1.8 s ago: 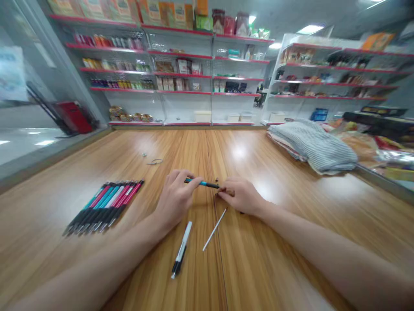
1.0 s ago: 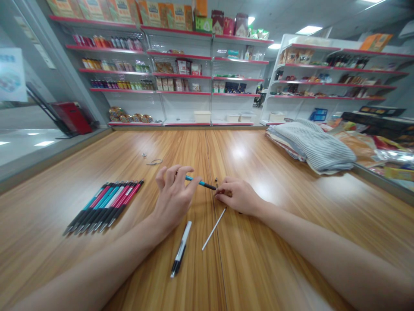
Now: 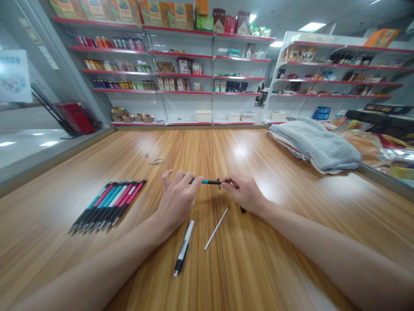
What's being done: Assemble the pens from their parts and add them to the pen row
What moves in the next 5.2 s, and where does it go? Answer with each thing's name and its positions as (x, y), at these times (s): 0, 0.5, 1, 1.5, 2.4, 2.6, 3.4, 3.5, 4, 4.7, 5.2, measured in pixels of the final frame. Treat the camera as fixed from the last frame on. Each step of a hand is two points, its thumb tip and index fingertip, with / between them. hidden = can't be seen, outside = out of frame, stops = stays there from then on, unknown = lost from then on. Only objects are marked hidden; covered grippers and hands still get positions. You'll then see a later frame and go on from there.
blue pen with black grip: (201, 181) (203, 183) (204, 184) (203, 183) (204, 187) (205, 187) (206, 193) (206, 193) (205, 190) stops
left hand: (193, 187)/(204, 181) (195, 188)/(204, 184) (195, 189)/(205, 184) (194, 188)/(206, 182) (204, 190)/(206, 189) (206, 190)/(208, 186) (207, 193)/(204, 197) (208, 193)/(204, 196) (206, 192)/(206, 195) stops
right hand: (224, 185)/(222, 184) (226, 183)/(223, 184) (226, 187)/(225, 190) (225, 188)/(222, 188) (225, 185)/(229, 193) stops

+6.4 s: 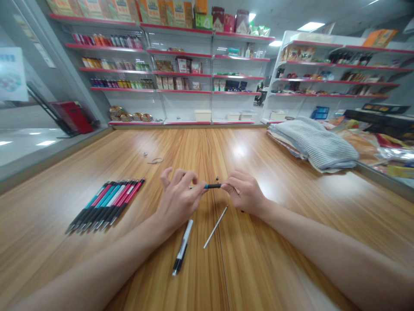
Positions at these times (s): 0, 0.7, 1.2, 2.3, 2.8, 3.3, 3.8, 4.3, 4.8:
blue pen with black grip: (203, 187) (194, 178) (185, 175) hidden (81, 206) stops
white pen barrel with black clip: (183, 247) (183, 247) (183, 247) (183, 247) (183, 247) (183, 247) (185, 244) (189, 183) (203, 201)
silver pen tip: hidden (203, 202) (185, 196) hidden hidden hidden hidden hidden hidden
left hand: (204, 189)/(205, 188) (192, 179)/(197, 173) (191, 176)/(186, 170) unknown
right hand: (224, 186)/(226, 191) (224, 194)/(225, 195) (226, 193)/(229, 197) (227, 188)/(232, 195) (226, 187)/(234, 196) (234, 174)/(236, 183) (226, 186)/(224, 187) (226, 182)/(219, 180) (223, 186)/(218, 186)

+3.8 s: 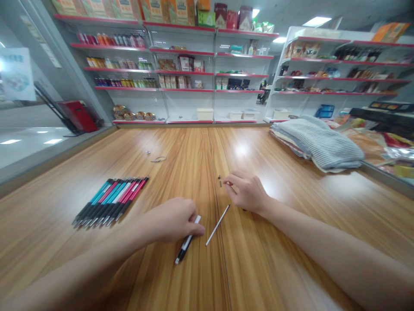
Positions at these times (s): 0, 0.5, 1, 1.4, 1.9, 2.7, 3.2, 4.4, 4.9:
white pen barrel with black clip: (188, 240) (191, 182) (206, 199) (207, 200) (204, 197) (194, 199) hidden hidden (203, 191)
small dark pen spring: (221, 183) (221, 183) (221, 184) (222, 186) (220, 188) (214, 192) (213, 195) (217, 195) (218, 197)
left hand: (204, 230)/(185, 232) (197, 182)/(200, 183) (208, 200)/(209, 204) (208, 202)/(210, 205) (209, 200)/(215, 196) (208, 195)/(211, 195) (210, 199)/(214, 199) (205, 193)/(209, 193) (204, 193)/(209, 194)
right hand: (229, 185)/(226, 186) (228, 180)/(221, 179) (225, 185)/(221, 184) (225, 186)/(222, 186) (225, 186)/(224, 189) (223, 199)/(218, 199) (219, 199)/(215, 197) (223, 193)/(221, 193) (234, 201)/(225, 200)

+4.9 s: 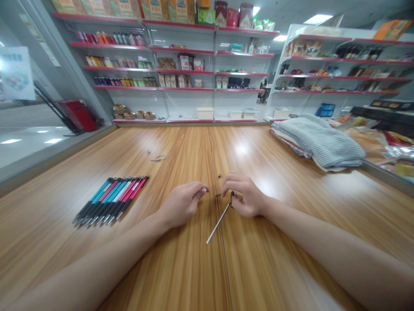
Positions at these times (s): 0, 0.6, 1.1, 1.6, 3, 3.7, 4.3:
white pen barrel with black clip: (203, 190) (189, 181) (188, 188) (197, 190) (170, 177) (194, 190) hidden
white ink refill: (219, 224) (216, 222) (210, 208) (218, 183) (165, 153) (205, 184) (210, 195)
left hand: (204, 192)/(209, 193) (195, 178)/(197, 174) (195, 176)/(199, 176) (206, 191)/(208, 192) (172, 168)/(176, 172) (203, 191)/(201, 198) (206, 199)/(201, 206)
right hand: (235, 199)/(225, 199) (226, 215)/(222, 213) (224, 199)/(221, 202) (228, 181)/(226, 184) (227, 241)/(229, 218) (232, 213)/(233, 210) (225, 205)/(226, 206)

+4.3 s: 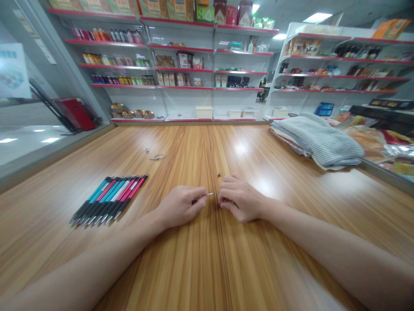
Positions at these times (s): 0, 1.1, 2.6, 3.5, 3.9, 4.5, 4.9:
black pen grip: hidden hidden (233, 201) (223, 190) (214, 192) stops
left hand: (205, 198)/(200, 205) (208, 201)/(209, 203) (208, 197)/(204, 202) (208, 198)/(206, 201) (207, 197)/(208, 197) stops
right hand: (224, 204)/(225, 205) (218, 198)/(214, 196) (236, 198)/(231, 200) (218, 196)/(222, 192) (219, 196)/(214, 192) stops

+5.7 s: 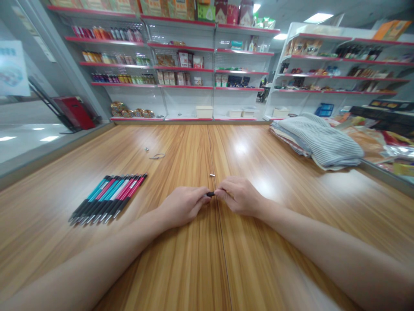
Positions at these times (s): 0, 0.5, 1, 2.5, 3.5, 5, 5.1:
white pen barrel with black clip: (204, 196) (204, 197) (205, 195) (200, 187) (194, 179) (198, 194) (197, 191)
black pen grip: (213, 194) (214, 193) (215, 194) (209, 184) (202, 175) (209, 190) (208, 186)
silver pen tip: (212, 175) (212, 175) (212, 175) (212, 175) (212, 175) (215, 193) (216, 191)
left hand: (208, 199)/(204, 202) (207, 200)/(204, 202) (207, 199)/(206, 202) (203, 189)/(202, 191) (198, 179)/(199, 184) (209, 195)/(201, 200) (209, 192)/(204, 197)
right hand: (219, 194)/(221, 196) (218, 196)/(218, 194) (217, 197)/(217, 194) (218, 189)/(213, 173) (215, 200)/(208, 178) (216, 195)/(217, 196) (217, 194)/(217, 194)

